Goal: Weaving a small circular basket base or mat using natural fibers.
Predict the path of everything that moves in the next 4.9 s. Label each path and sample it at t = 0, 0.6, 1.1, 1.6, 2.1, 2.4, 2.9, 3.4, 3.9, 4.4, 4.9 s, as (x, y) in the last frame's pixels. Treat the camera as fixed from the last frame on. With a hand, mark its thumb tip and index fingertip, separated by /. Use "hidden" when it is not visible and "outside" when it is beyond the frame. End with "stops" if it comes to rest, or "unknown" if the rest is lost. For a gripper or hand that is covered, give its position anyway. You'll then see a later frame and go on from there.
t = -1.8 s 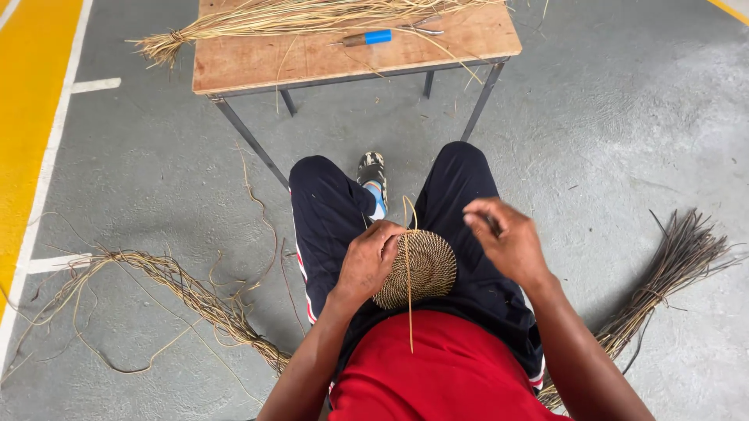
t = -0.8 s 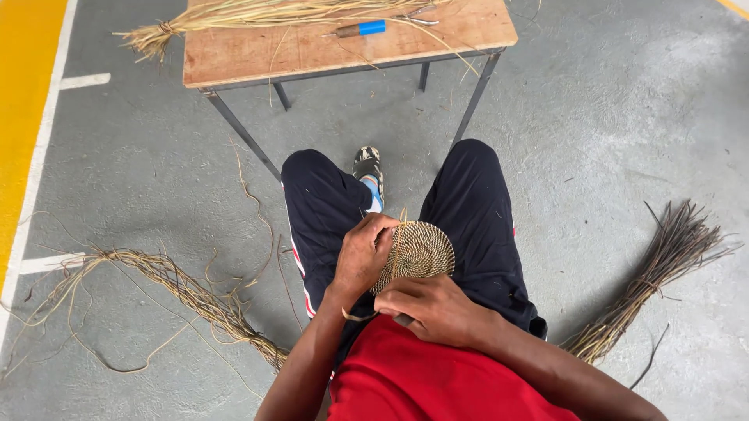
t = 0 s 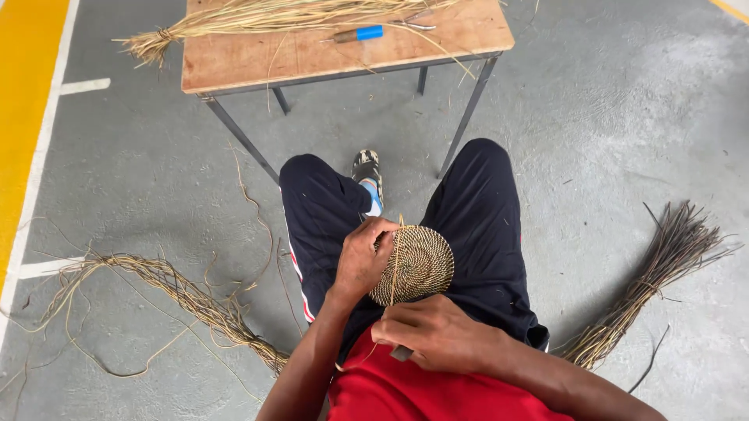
pale weaving strand: (394, 275) (387, 318) (416, 268) (472, 245) (446, 260) (444, 261) (439, 254) (432, 219) (420, 206) (399, 207) (394, 195)
wooden-handled knife: (401, 352) (399, 409) (505, 273) (540, 205) hidden hidden hidden hidden hidden (440, 217) (446, 237)
right hand: (394, 344)/(383, 337) (393, 403)/(372, 400) (465, 269)/(461, 267) (506, 180)/(514, 165) (420, 212)/(417, 203) (417, 219)/(414, 211) (413, 223)/(409, 215) (407, 215)/(404, 201) (405, 218)/(403, 199) (417, 227)/(418, 203) (422, 242)/(422, 228)

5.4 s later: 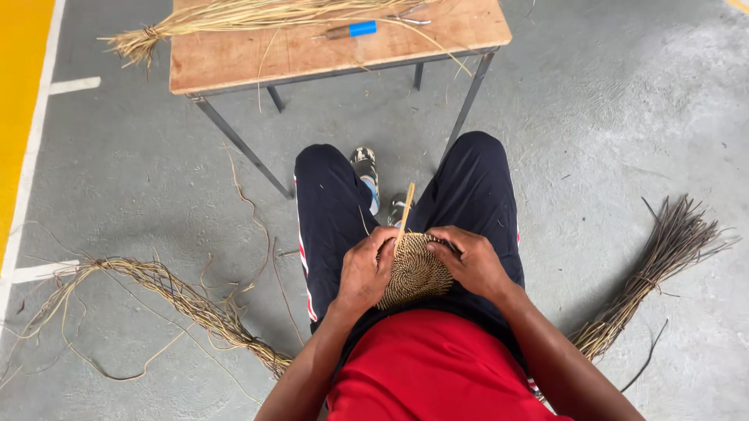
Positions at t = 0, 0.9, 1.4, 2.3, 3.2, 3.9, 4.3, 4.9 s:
pale weaving strand: (408, 202) (424, 207) (429, 212) (426, 212) (416, 202) (416, 174) (400, 177) (394, 187)
wooden-handled knife: (451, 247) (453, 250) (456, 253) hidden (454, 252) (430, 215) (432, 247) (433, 243)
right hand: (431, 249)/(431, 233) (436, 252)/(435, 235) (437, 254)/(438, 237) (433, 257)/(435, 241) (435, 247)/(437, 237) (410, 221)/(414, 218) (417, 239)/(420, 231) (398, 279)/(398, 262)

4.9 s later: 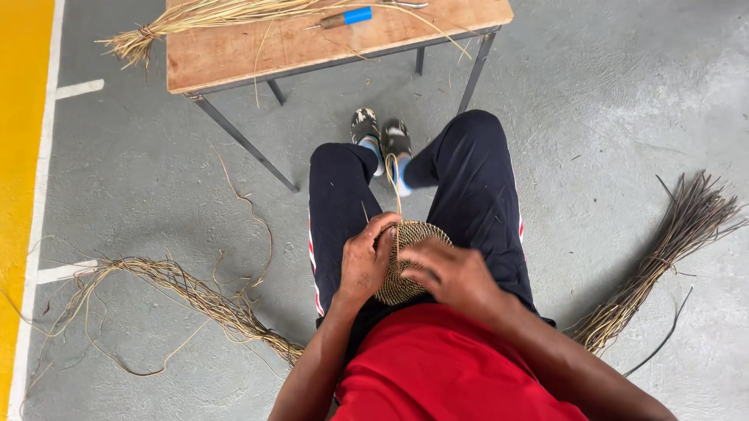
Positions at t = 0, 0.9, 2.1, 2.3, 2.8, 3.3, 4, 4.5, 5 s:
pale weaving strand: (394, 182) (387, 191) (371, 200) stops
wooden-handled knife: (438, 236) (441, 229) (458, 215) (465, 222) (693, 179) (569, 210) (463, 244) (481, 229) (453, 215)
long reddish-brown fiber strand: hidden hidden hidden hidden (719, 269) (549, 140) (350, 176) (315, 194) (265, 180)
left hand: (390, 231)/(395, 214) (383, 228)/(382, 221) (379, 228)/(385, 217) (377, 228)/(382, 217) (378, 230)/(382, 218) (377, 228)/(374, 215) (297, 164)/(306, 165) (135, 151)/(155, 164) (298, 179)/(302, 172)
right hand: (403, 275)/(403, 258) (425, 228)/(422, 216) (438, 212)/(435, 203) (446, 222)/(442, 214) outside (571, 177)/(548, 145) (436, 232)/(415, 223) (454, 233)/(444, 237) (426, 208)/(412, 216)

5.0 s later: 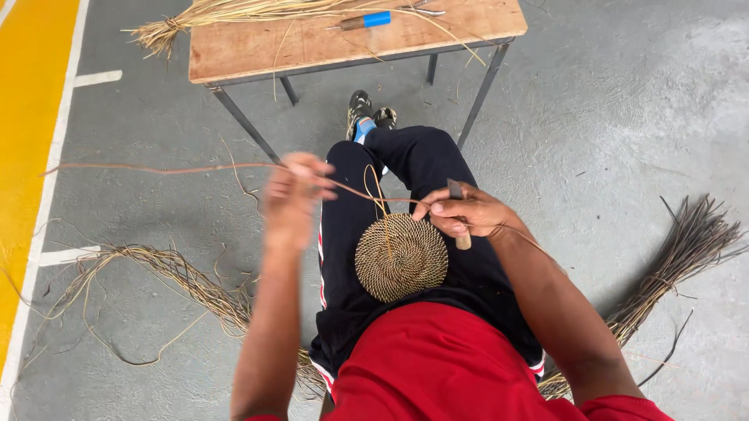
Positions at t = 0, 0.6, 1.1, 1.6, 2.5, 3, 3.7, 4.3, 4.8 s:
wooden-handled knife: (459, 214) (524, 231) (642, 238) (568, 192) (505, 155) (458, 163) (485, 166) (474, 164) (456, 155)
long reddish-brown fiber strand: (275, 167) (313, 194) (333, 215) (302, 154) (246, 143) (279, 128) (301, 182) (302, 228) (303, 224)
left hand: (307, 168)/(311, 162) (79, 174)/(110, 173) outside/(5, 227) (1, 239)/(14, 234) unknown
right hand: (432, 206)/(418, 213) (497, 243)/(486, 245) (621, 236)/(604, 236) (557, 173)/(537, 161) (482, 156)/(478, 141) (430, 163)/(421, 155) (449, 163)/(447, 156) (439, 151)/(451, 143) (414, 152)/(427, 146)

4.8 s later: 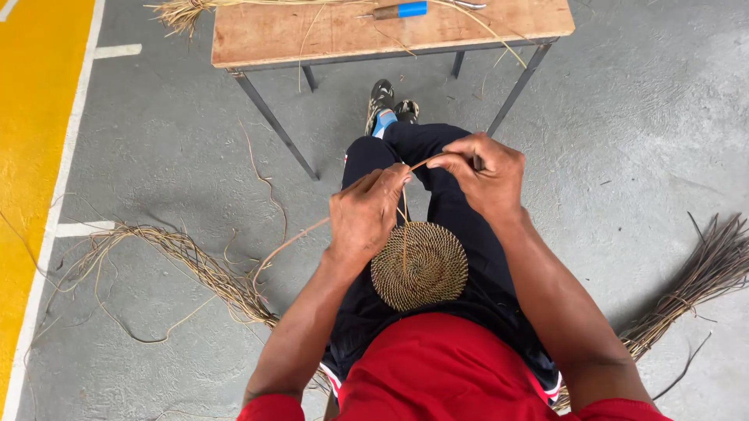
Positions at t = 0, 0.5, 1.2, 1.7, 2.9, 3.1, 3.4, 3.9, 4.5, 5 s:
wooden-handled knife: (476, 163) outside hidden hidden (486, 200) (461, 238) (469, 251) (518, 216) (503, 211) (521, 217)
long reddish-brown fiber strand: (316, 225) (284, 196) (284, 163) (288, 99) (296, 224) (309, 242) (308, 238) (316, 209) (327, 240) (319, 227)
blue-handled awl: (399, 11) (399, 11) (399, 11) (373, 4) (393, 18) stops
left hand: (406, 180)/(403, 167) (350, 154)/(347, 149) (355, 112)/(356, 101) (386, 22)/(390, 9) (405, 215)/(406, 201) (413, 228)/(411, 215) (407, 223)/(407, 214) (423, 211)/(424, 204) (434, 210)/(426, 205) (422, 188)/(423, 183)
right hand: (433, 157)/(447, 152) outside outside outside (459, 199)/(451, 205) (464, 213)/(448, 229) (485, 211)/(452, 225) (492, 208)/(490, 200) (464, 198)/(485, 192) (513, 196)/(511, 179)

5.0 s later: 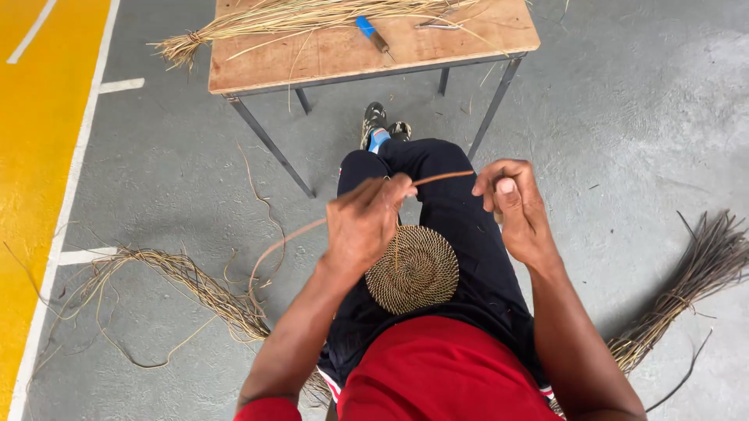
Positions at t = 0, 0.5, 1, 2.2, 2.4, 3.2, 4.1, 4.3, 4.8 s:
wooden-handled knife: (499, 208) (497, 174) (493, 183) (466, 200) (481, 192) (461, 203) (462, 207) (464, 206) (479, 203)
long reddish-brown fiber strand: (310, 226) (335, 239) (330, 249) (318, 253) (317, 258) (313, 262) (311, 269) (309, 271) (302, 274)
left hand: (403, 185)/(404, 180) (451, 179)/(456, 181) (444, 198)/(447, 202) (425, 207)/(430, 211) (426, 214)/(430, 217) (420, 212)/(422, 217) (416, 219)/(420, 222) (415, 222)/(419, 226) (402, 225)/(406, 229)
right hand: (489, 189)/(487, 175) (482, 173)/(492, 152) (478, 185)/(492, 167) (457, 202)/(468, 183) (469, 197)/(480, 182) (451, 206)/(460, 186) (452, 210)/(461, 191) (452, 208)/(460, 191) (482, 189)/(480, 179)

